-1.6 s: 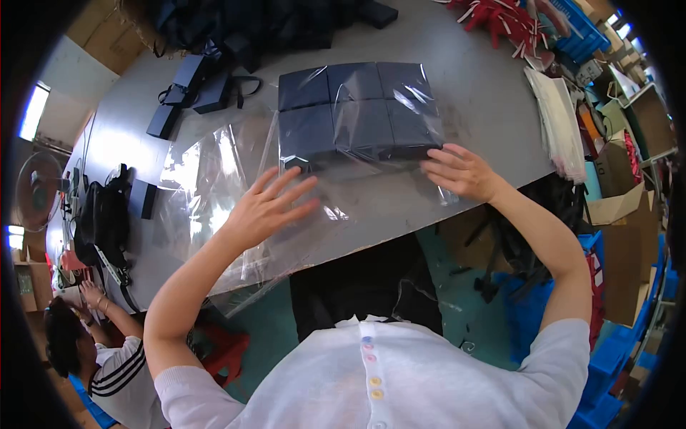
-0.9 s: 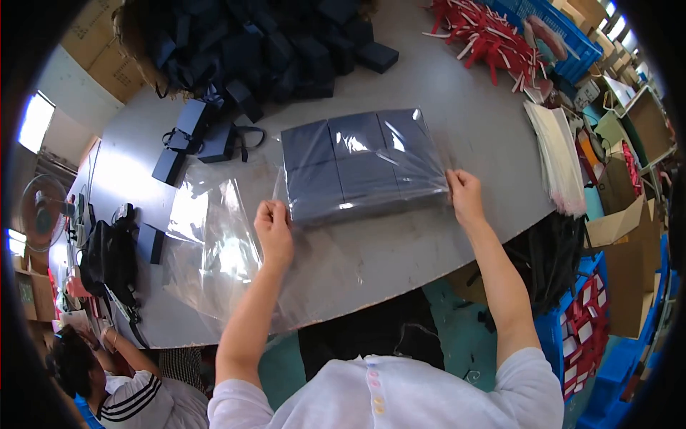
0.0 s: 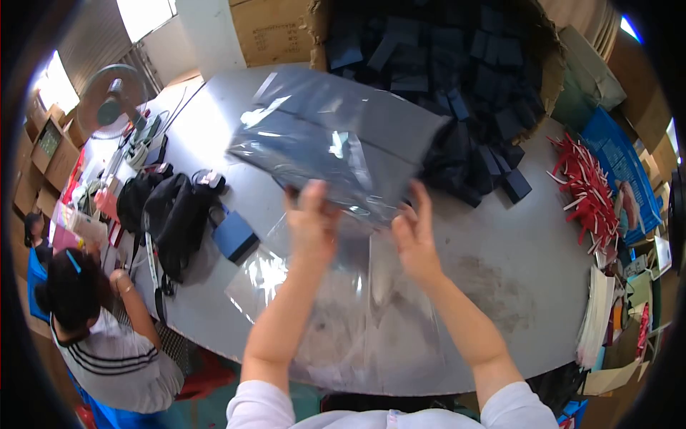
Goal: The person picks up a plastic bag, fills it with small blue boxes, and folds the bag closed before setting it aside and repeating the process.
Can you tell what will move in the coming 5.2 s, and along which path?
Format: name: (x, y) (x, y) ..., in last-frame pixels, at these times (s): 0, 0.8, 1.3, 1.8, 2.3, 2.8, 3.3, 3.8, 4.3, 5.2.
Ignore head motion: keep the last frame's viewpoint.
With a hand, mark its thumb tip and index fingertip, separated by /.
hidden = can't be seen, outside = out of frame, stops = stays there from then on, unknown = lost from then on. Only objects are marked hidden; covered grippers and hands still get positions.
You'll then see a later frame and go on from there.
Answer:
clear plastic bag of blue boxes: (338, 139) (247, 132) stops
clear plastic bag: (370, 311) (370, 311) (370, 311) (370, 311) (377, 327) (417, 324) (416, 320) (417, 333) (477, 342) (448, 318)
small blue box with ribbon handles: (374, 196) (395, 211) (502, 303) (477, 315) (477, 320) (495, 328) (467, 324) (510, 347) (477, 340) (475, 261)
small blue box with ribbon handles: (297, 172) (300, 169) (384, 247) (457, 314) (502, 329) (520, 340) (491, 333) (494, 366) hidden hidden
left hand: (316, 180)/(306, 173) (302, 188)/(284, 151) (357, 249)/(388, 228) (454, 318)/(473, 309) (406, 358)/(406, 345) (429, 351)/(432, 338) (423, 328)/(423, 324) (422, 329)/(420, 326) (482, 348)/(482, 343) (371, 332)/(357, 311)
right hand: (412, 216)/(429, 191) (402, 231)/(394, 183) (504, 328)/(529, 301) (468, 340)/(497, 308) (489, 341)/(490, 318) (505, 352)/(498, 329) (472, 346)/(474, 321) (517, 370)/(535, 332) (452, 369)/(462, 340) (465, 296)/(495, 272)

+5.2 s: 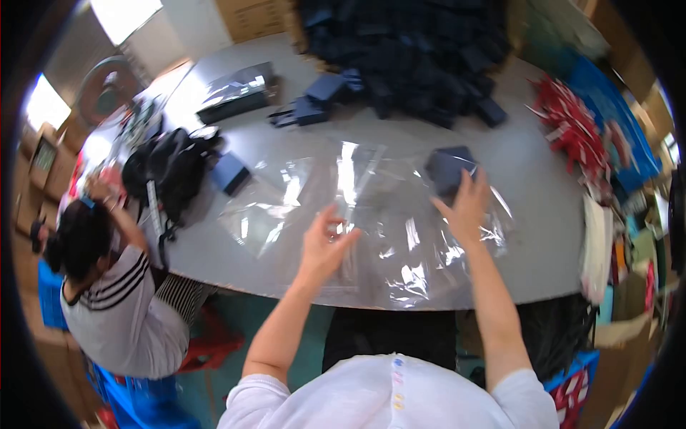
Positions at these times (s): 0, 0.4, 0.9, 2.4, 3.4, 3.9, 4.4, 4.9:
clear plastic bag: (434, 231) (449, 218) (449, 218) (458, 214) (438, 225) (438, 225) (438, 225) (440, 218)
small blue box with ribbon handles: (229, 173) (235, 168) (379, 161) (474, 244) (422, 179) hidden hidden hidden
small blue box with ribbon handles: (490, 112) (490, 112) (520, 126) (482, 230) (433, 176) stops
small blue box with ribbon handles: hidden hidden hidden hidden hidden (499, 155) (549, 205) (503, 267)
small blue box with ribbon handles: (327, 88) (327, 88) (327, 88) (327, 88) (327, 88) (331, 102) (503, 262) (486, 280)
left hand: (350, 228)/(336, 211) (239, 181)/(224, 150) (373, 198)/(372, 134) (466, 239)/(467, 236) (324, 134)/(308, 108) (335, 119)/(318, 92) (483, 285)/(511, 245) (427, 270)/(431, 252)
right hand: (445, 201)/(470, 173) (511, 157)/(511, 135) (532, 129)/(518, 125) (472, 264)/(481, 223) (492, 138)/(488, 117) (512, 154)/(511, 150) (538, 222)/(550, 194) (493, 292)/(493, 256)

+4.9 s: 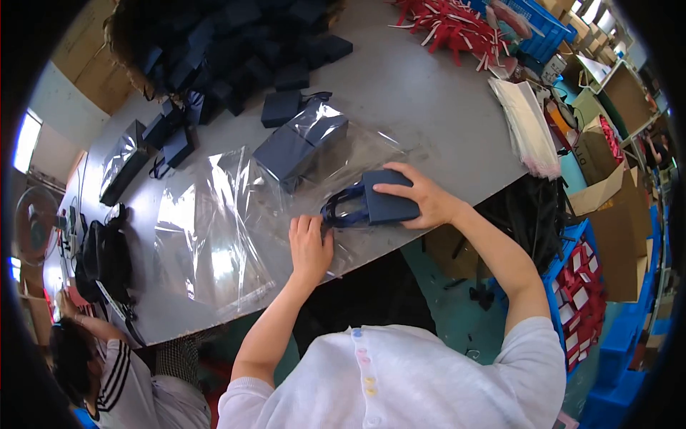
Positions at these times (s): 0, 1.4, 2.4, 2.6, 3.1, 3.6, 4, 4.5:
small blue box with ribbon handles: (282, 107) (282, 107) (282, 107) (282, 107) (282, 107) (275, 111) (267, 72) (256, 128)
small blue box with ribbon handles: (389, 196) (280, 194) (254, 168) stops
small blue box with ribbon handles: (177, 147) (177, 147) (177, 147) (177, 147) (177, 147) (179, 142) (267, 130) (257, 154)
left hand: (331, 234)/(324, 215) (296, 245)/(293, 246) (308, 245)/(281, 231) (302, 245)/(288, 239) (259, 232)/(249, 223) (195, 140)/(170, 140) (276, 157)/(248, 123) (315, 239)/(294, 194)
right hand: (408, 223)/(382, 189) (287, 222)/(285, 176) (316, 222)/(293, 208) (296, 216)/(280, 203) (311, 230)/(289, 218) (280, 120)/(262, 90) (266, 81)/(287, 43) (260, 153)/(254, 105)

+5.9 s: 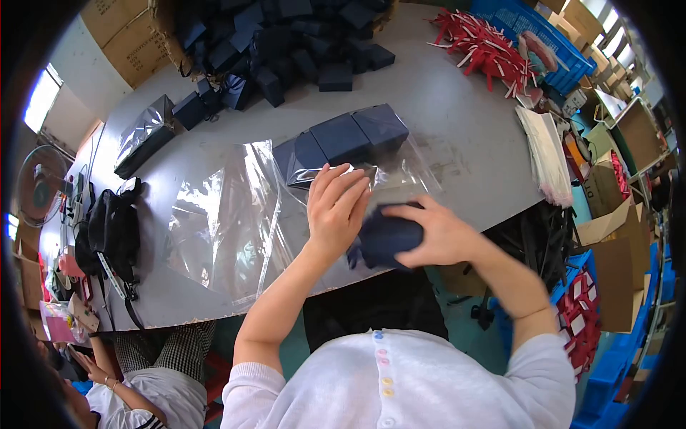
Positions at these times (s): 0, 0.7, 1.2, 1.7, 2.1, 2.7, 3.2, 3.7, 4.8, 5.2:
small blue box with ribbon handles: (390, 235) (397, 159) stops
small blue box with ribbon handles: (336, 76) (336, 76) (341, 81) (391, 118) (361, 125) (457, 226) (455, 233) (351, 234) hidden hidden
small blue box with ribbon handles: (359, 58) (359, 58) (360, 59) (447, 86) (374, 110) (469, 210) (465, 216) (365, 215) (361, 175) (361, 175)
small blue box with ribbon handles: hidden hidden hidden hidden hidden hidden hidden hidden (263, 81) (257, 94)
left hand: (369, 190)/(370, 182) (377, 241)/(388, 220) (337, 96)/(345, 65) (396, 148)/(377, 94) (357, 210)/(355, 184) (358, 194)/(365, 186) (341, 202)/(353, 170) (315, 219)/(322, 197) (277, 87)/(259, 83) (265, 106)/(251, 101)
right hand: (411, 257)/(394, 215) (446, 149)/(443, 144) (390, 67)/(369, 47) (449, 97)/(456, 77) (371, 135)/(386, 94) (486, 241)/(469, 201) (483, 249)/(465, 214) (370, 245)/(369, 201) (386, 71)/(363, 49) (378, 57)/(390, 44)

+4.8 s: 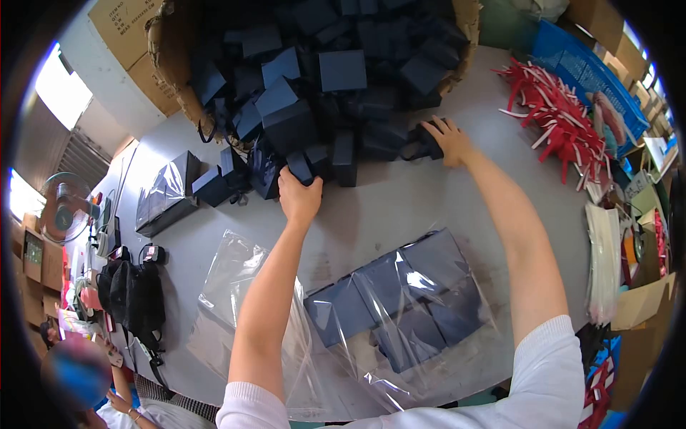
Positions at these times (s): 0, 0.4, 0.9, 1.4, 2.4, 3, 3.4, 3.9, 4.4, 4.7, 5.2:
clear plastic bag: (399, 316) (399, 316) (399, 316) (400, 324) (393, 344) (401, 331) (401, 330) (396, 344) (398, 338) (399, 316) (379, 325)
small blue box with ribbon handles: (299, 168) (284, 233) (423, 418) (445, 426) (353, 422) (369, 418) (359, 408) hidden hidden hidden hidden
small blue box with ribbon handles: (432, 139) (460, 175) outside outside outside outside outside outside outside stops
left hand: (317, 179)/(294, 169) (295, 260)/(278, 234) outside/(402, 395) (372, 397)/(374, 397) (325, 404)/(323, 409) (361, 410)/(356, 418) (357, 406)/(353, 411) (361, 407)/(359, 413) (363, 414)/(363, 418) (442, 388)/(443, 374) (396, 398)/(402, 386)
right hand: (454, 158)/(428, 124) (459, 185)/(473, 150) (438, 422)/(488, 384) outside/(457, 413) (365, 428)/(365, 404) (369, 416)/(376, 401) (366, 410)/(372, 397) (368, 405)/(375, 391) (393, 398)/(382, 383) (450, 371)/(446, 356) outside/(399, 415)

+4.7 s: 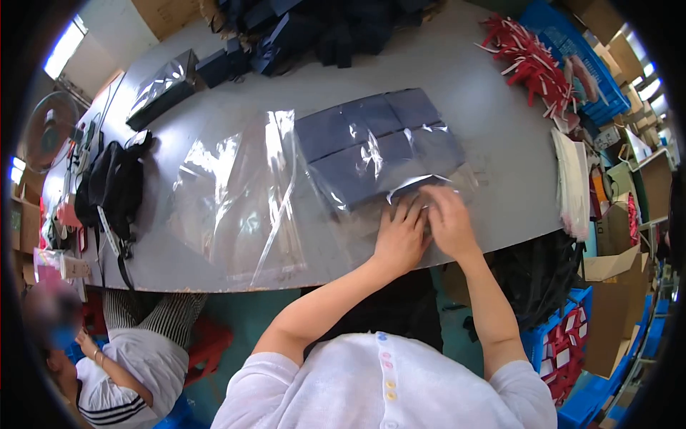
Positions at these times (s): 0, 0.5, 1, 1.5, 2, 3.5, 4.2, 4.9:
clear plastic bag: (381, 156) (363, 161) (365, 172) (357, 178) (358, 159) (155, 58) (151, 72) (144, 60)
small blue box with ribbon handles: (213, 69) (213, 69) (213, 69) (213, 69) (213, 69) (213, 69) (213, 69) (255, 112)
small blue box with ribbon handles: hidden hidden hidden hidden hidden hidden (284, 28) (390, 106)
left hand: (427, 239)/(427, 220) (379, 251)/(385, 233) (373, 267)/(379, 265) (234, 314)/(238, 298) (286, 232)/(280, 230) (172, 73)/(176, 85) (149, 79)/(145, 96) (249, 103)/(239, 90)
right hand: (434, 209)/(428, 192) (391, 235)/(391, 216) (376, 154)/(384, 143) (449, 162)/(431, 153) (454, 202)/(456, 201) (261, 62)/(275, 45) (293, 110)/(286, 90) (397, 88)/(406, 80)

